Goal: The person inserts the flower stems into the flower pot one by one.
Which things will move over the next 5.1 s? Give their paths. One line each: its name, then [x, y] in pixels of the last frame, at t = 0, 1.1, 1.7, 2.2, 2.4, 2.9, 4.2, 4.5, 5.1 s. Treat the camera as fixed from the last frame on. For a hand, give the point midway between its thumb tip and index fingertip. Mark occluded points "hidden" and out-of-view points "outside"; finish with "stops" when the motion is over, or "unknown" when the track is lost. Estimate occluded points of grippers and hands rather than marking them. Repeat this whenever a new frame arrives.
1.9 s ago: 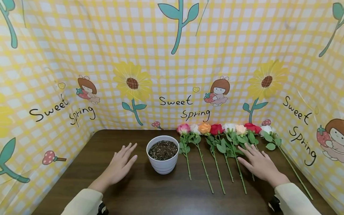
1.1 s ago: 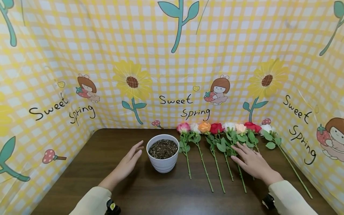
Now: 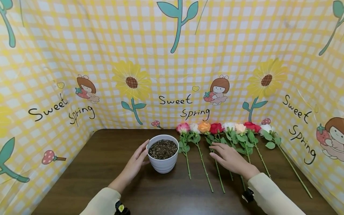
pink rose: [185, 146] [185, 146] [185, 146] [184, 146] [183, 146] [183, 140] [179, 108] [176, 105] [166, 103]
right hand: [203, 150] [183, 154] [178, 154] [179, 157] [178, 156] [179, 151] [174, 125] [169, 122] [159, 122]

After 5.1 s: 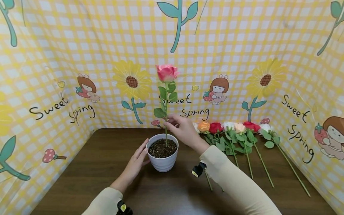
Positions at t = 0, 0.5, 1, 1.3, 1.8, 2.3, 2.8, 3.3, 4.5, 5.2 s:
pink rose: [166, 103] [160, 108] [156, 112] [156, 112] [154, 116] [153, 118] [152, 120] [154, 122] [152, 120] [150, 120]
right hand: [159, 121] [154, 125] [150, 125] [149, 124] [150, 131] [149, 133] stops

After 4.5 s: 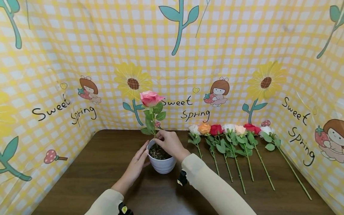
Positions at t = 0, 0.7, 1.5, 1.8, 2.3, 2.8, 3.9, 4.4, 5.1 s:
pale pink-white rose: [200, 153] [200, 153] [200, 153] [200, 153] [200, 153] [200, 153] [201, 157] [201, 152] [198, 135]
right hand: [149, 138] [150, 137] [171, 136] [179, 139] [190, 153] [194, 161] [195, 164] [195, 159] [192, 148]

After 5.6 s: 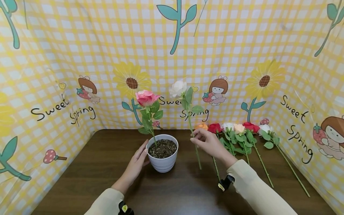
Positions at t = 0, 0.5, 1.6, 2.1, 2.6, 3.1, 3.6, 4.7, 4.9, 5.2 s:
pale pink-white rose: [190, 120] [185, 113] [175, 98] [168, 99] [163, 104] [163, 107] [163, 108] [162, 110] [160, 111] [159, 112]
right hand: [185, 137] [180, 129] [166, 119] [159, 118] [156, 121] [156, 123] [156, 126] [157, 130] [155, 132] [155, 133]

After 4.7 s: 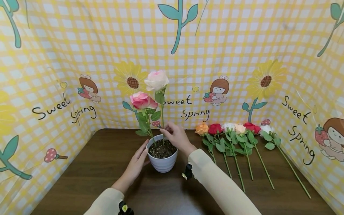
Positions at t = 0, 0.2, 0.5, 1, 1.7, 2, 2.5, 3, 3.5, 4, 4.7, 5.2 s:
right hand: [157, 130] [155, 132] [155, 133] [156, 133] [154, 133] [154, 133] [155, 131] [157, 129] [167, 132] [183, 138] [202, 152] [207, 159]

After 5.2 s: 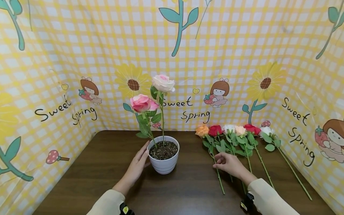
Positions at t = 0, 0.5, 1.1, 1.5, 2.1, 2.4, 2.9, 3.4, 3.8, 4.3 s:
orange rose: [213, 156] [213, 157] [211, 157] [210, 157] [208, 148] [208, 144] [204, 128] [199, 120] [192, 108] [186, 99]
right hand: [207, 161] [207, 163] [206, 165] [205, 165] [205, 157] [204, 153] [198, 144] [192, 137] [185, 130] [176, 122]

